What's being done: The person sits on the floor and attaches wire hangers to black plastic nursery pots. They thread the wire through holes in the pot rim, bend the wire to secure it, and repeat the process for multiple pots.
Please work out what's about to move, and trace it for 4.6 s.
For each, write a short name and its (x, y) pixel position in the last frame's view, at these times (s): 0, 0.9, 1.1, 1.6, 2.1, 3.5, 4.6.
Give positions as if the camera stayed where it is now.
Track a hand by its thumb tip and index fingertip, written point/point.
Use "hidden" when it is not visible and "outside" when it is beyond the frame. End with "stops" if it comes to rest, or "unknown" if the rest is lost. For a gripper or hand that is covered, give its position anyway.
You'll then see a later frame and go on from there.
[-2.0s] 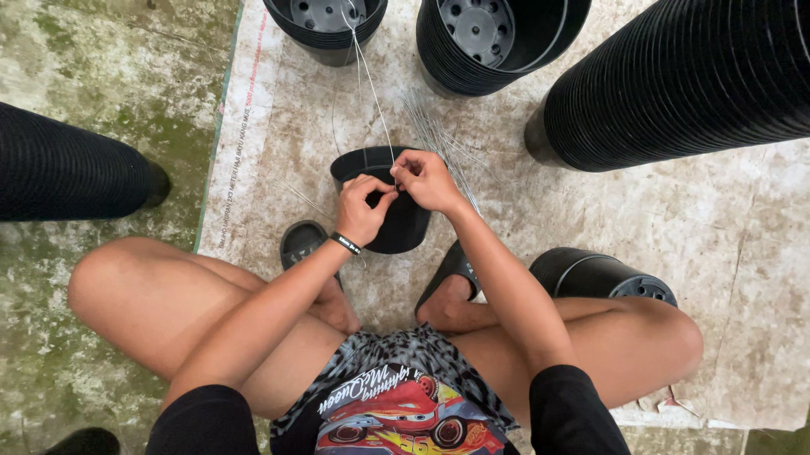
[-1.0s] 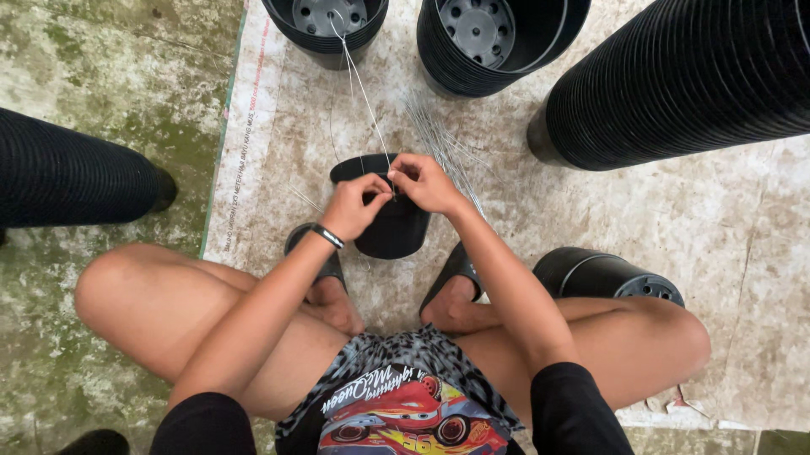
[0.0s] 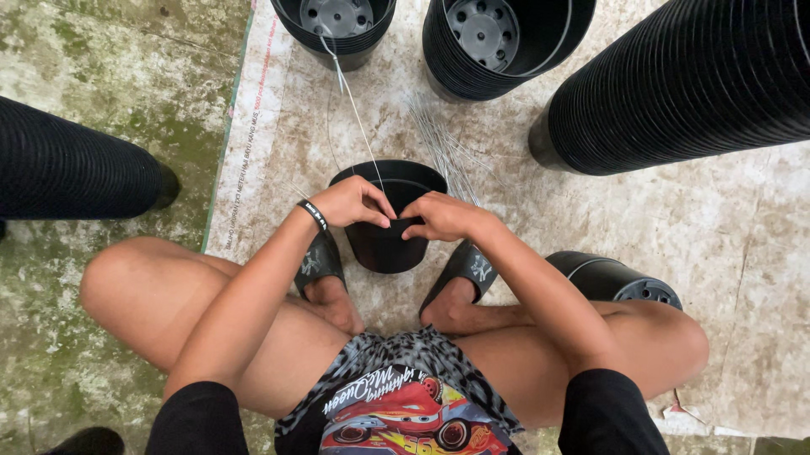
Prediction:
black plastic nursery pot: (389, 217) (401, 138) (407, 137) (396, 161) (390, 170) (369, 195) (386, 164)
wire hanger with hook: (356, 120) (351, 139) (345, 109) (326, 134) (315, 160) (362, 99) (425, 87)
left hand: (385, 226)/(392, 218) (376, 189)/(372, 188) (370, 183)/(366, 180) (359, 190)/(356, 194) (346, 202)/(339, 205) (330, 157)/(333, 171) (403, 179)/(400, 178)
right hand: (405, 238)/(404, 226) (391, 202)/(392, 201) (381, 194)/(380, 192) (365, 209)/(363, 206) (356, 219)/(355, 214) (395, 179)/(395, 161) (408, 163)/(405, 166)

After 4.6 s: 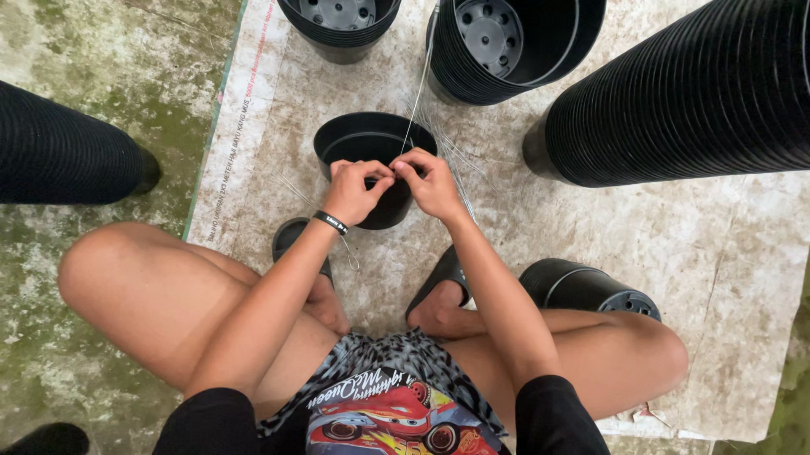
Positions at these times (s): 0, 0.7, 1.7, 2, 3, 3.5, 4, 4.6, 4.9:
black plastic nursery pot: (375, 164) (374, 165) (370, 164) (372, 164) (373, 194) (387, 183) (399, 136) (383, 147) (384, 158)
wire hanger with hook: (419, 88) (415, 83) (387, 71) (387, 71) (369, 96) (382, 79) (406, 88) (391, 122) (385, 148)
left hand: (392, 180)/(389, 179) (391, 179)/(388, 175) (387, 176)/(384, 176) (385, 179)/(390, 178) (379, 209)/(386, 199) (386, 188)/(379, 185) (367, 173)/(361, 166) (347, 180)/(321, 158) (343, 191)/(335, 184)
right hand: (398, 164)/(394, 167) (396, 166)/(397, 166) (387, 160)/(390, 166) (384, 153)/(387, 159) (404, 210)/(400, 198) (400, 202)/(403, 190) (371, 192)/(376, 188) (358, 204)/(358, 206) (354, 213)/(352, 211)

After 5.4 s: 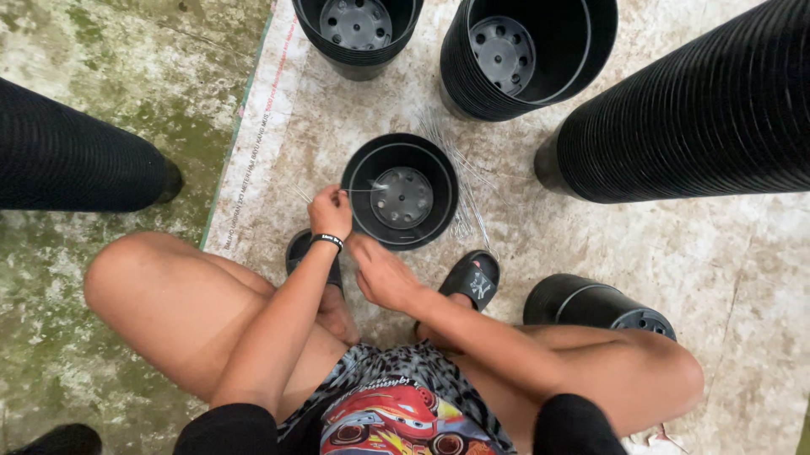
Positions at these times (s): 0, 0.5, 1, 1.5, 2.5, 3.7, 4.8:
black plastic nursery pot: (400, 191) (397, 199) (381, 229) (394, 236) (385, 194) outside (352, 6)
wire hanger with hook: (370, 192) (373, 215) hidden hidden hidden hidden hidden
left hand: (344, 185)/(344, 178) (343, 178)/(343, 171) (361, 172)/(368, 167) (331, 121)/(352, 125) (366, 17)/(375, 46) outside (320, 11)/(316, 1)
right hand: (362, 273)/(349, 246) (442, 192)/(452, 168) (449, 253)/(433, 216) (422, 284)/(405, 276) (390, 257)/(374, 245) (383, 53)/(368, 44) (409, 310)/(414, 304)

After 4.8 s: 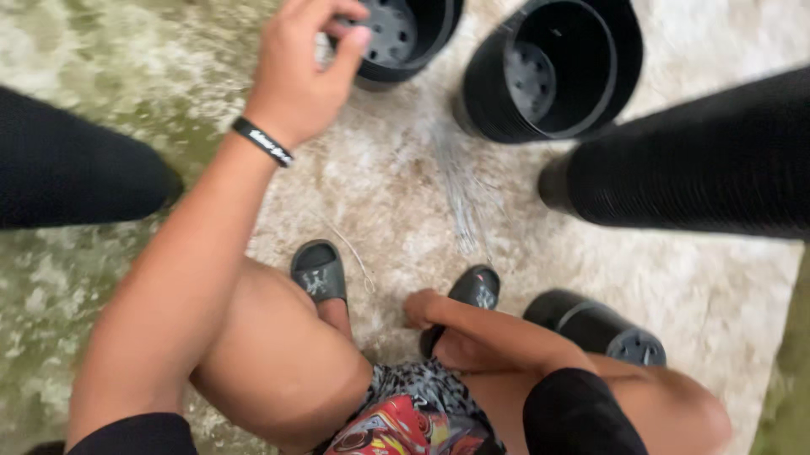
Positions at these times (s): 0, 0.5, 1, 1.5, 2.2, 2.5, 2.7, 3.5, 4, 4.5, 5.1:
black plastic nursery pot: outside outside outside outside (424, 183) (406, 199) (410, 198) (412, 207) stops
wire hanger with hook: (348, 246) (348, 246) (348, 246) (348, 246) (348, 246) (348, 246) (348, 246) (348, 246) (334, 245) (465, 342) (449, 221)
left hand: (356, 36)/(352, 25) (576, 173)/(616, 144) (732, 159)/(713, 153) outside (400, 232)/(396, 232) (375, 244)/(377, 244) (370, 236)/(375, 237) (364, 271)/(358, 265) (370, 269)/(368, 267) (456, 324)/(479, 324) (439, 153)/(444, 126)
right hand: (406, 326)/(410, 319) (434, 338)/(445, 329) (429, 352)/(436, 347) (427, 362)/(432, 357) (436, 332)/(440, 330) (438, 334)/(441, 334) (438, 332)/(441, 333) (439, 333)/(441, 336) (442, 329)/(442, 333) (441, 326)/(439, 332) (462, 257)/(454, 261)

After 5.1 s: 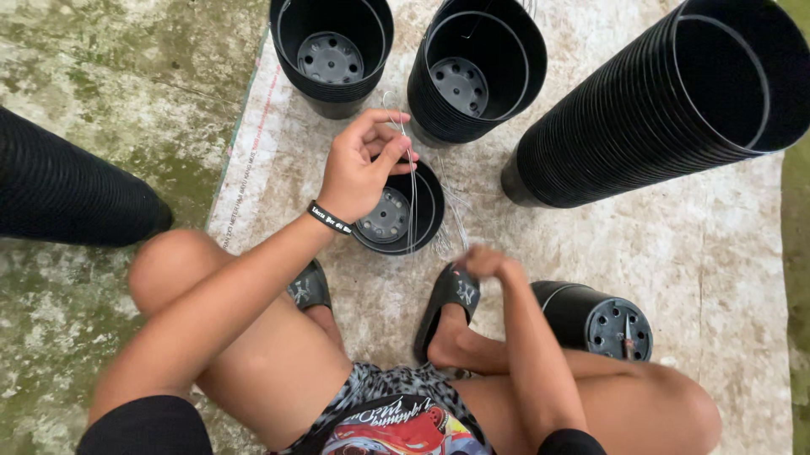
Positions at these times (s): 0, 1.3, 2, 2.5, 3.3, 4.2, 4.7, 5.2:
wire hanger with hook: (410, 177) (416, 157) (402, 168) (403, 167) (388, 161) (401, 144) (394, 140) (384, 144)
left hand: (405, 143)/(406, 121) (406, 197)/(406, 195) (395, 194)/(391, 194) (399, 191)/(394, 195) (378, 165)/(377, 165) (390, 192)/(391, 187) (391, 187)/(402, 181) (391, 188)/(388, 191)
right hand: (455, 264)/(449, 270) (410, 211)/(406, 209) (404, 208)/(403, 208) (408, 205)/(409, 208) (404, 216)/(405, 215) (417, 198)/(418, 205) (413, 203)/(414, 208) (405, 206)/(406, 208)

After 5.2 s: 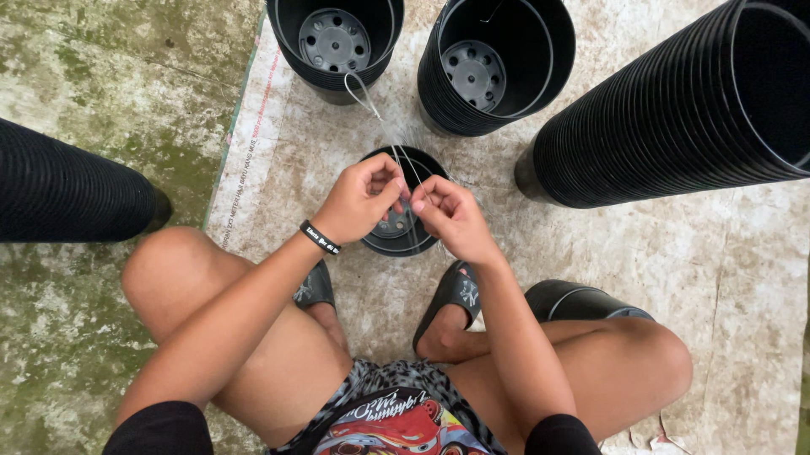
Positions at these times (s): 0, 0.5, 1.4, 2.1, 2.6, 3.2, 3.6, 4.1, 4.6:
wire hanger with hook: (399, 162) (408, 161) (392, 175) (394, 187) (395, 200) (393, 195) (394, 194) (395, 193) (400, 184)
left hand: (401, 184)/(398, 187) (399, 183)/(396, 186) (386, 161)/(390, 160) (389, 170)/(395, 162) (395, 174)/(391, 175) (400, 176)/(392, 178) (403, 180)/(396, 175) (396, 175)/(402, 168) (399, 173)/(398, 174)
right hand: (415, 204)/(416, 206) (413, 205)/(415, 211) (414, 212)/(407, 211) (425, 208)/(417, 214) (415, 214)/(407, 212) (392, 221)/(418, 193) (398, 217)/(400, 217) (405, 212)/(411, 219) (422, 197)/(427, 193)

